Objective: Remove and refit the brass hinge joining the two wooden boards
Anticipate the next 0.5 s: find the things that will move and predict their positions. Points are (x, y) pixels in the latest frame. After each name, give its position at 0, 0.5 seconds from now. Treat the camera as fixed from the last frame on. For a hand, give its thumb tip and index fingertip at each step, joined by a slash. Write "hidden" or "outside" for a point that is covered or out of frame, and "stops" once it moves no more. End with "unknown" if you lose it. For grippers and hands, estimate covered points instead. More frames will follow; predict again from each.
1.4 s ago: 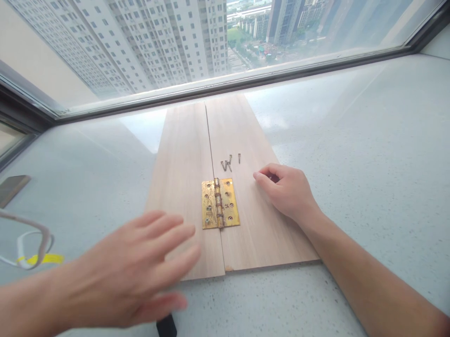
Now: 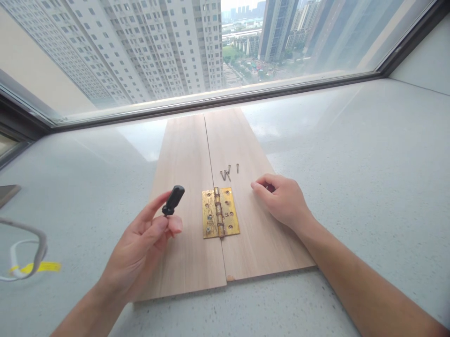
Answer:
left hand: (162, 217)/(169, 199) (169, 203)/(180, 206)

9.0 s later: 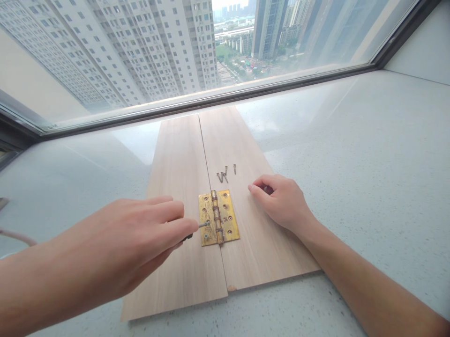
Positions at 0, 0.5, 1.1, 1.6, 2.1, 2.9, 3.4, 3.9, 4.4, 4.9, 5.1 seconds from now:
black-handled screwdriver: hidden hidden (160, 214) (154, 220) (151, 219) (150, 217) (151, 216) (190, 224) (204, 226) (200, 232) (197, 228)
right hand: (253, 186)/(254, 194) (253, 185)/(254, 193) (205, 226)/(219, 236) (216, 225)/(217, 234) (208, 223)/(213, 225) (221, 181)/(224, 184) (210, 176)/(223, 190) (178, 230)/(190, 228) (197, 232)/(206, 229) (191, 240)/(201, 238) (191, 234)/(202, 234)

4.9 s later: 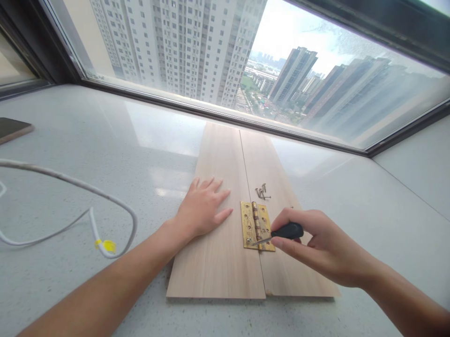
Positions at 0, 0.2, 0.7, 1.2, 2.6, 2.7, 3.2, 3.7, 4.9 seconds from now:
black-handled screwdriver: (278, 234) (272, 229) (272, 230) (269, 234) (253, 240) (257, 239) (255, 238) (267, 236) (263, 235)
right hand: (272, 237)/(274, 239) (269, 233)/(273, 236) (269, 235)/(271, 237) (257, 232)/(281, 239) (278, 247)/(281, 258) (277, 246)/(274, 252) (268, 235)/(272, 246) (262, 228)/(273, 243) (271, 215)/(270, 238)

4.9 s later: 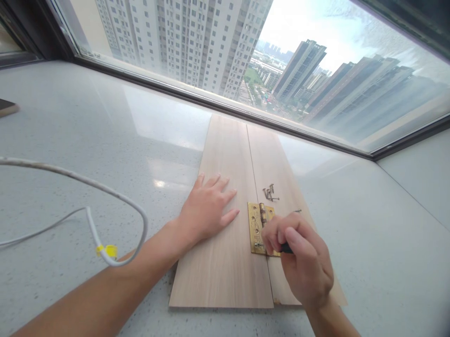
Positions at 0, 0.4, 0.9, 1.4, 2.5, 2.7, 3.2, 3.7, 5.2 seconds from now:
right hand: (291, 226)/(289, 251) (271, 237)/(302, 261) (275, 236)/(313, 262) (274, 248)/(304, 258) (282, 258)/(302, 266) (275, 242)/(311, 253) (274, 248)/(298, 254) (280, 247)/(296, 258) (294, 254)/(295, 268)

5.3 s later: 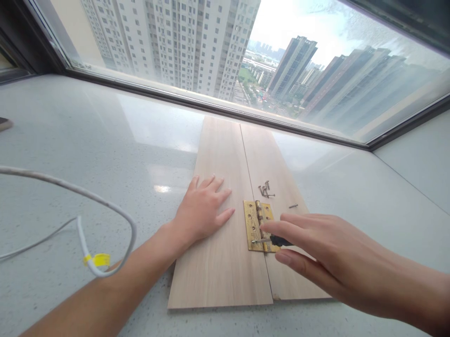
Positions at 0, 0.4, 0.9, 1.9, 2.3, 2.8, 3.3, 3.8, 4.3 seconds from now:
black-handled screwdriver: (276, 240) (280, 241) (279, 240) (277, 238) (260, 241) (267, 240) (273, 239) (270, 242) (276, 242)
right hand: (281, 247)/(283, 253) (287, 253)/(294, 265) unknown

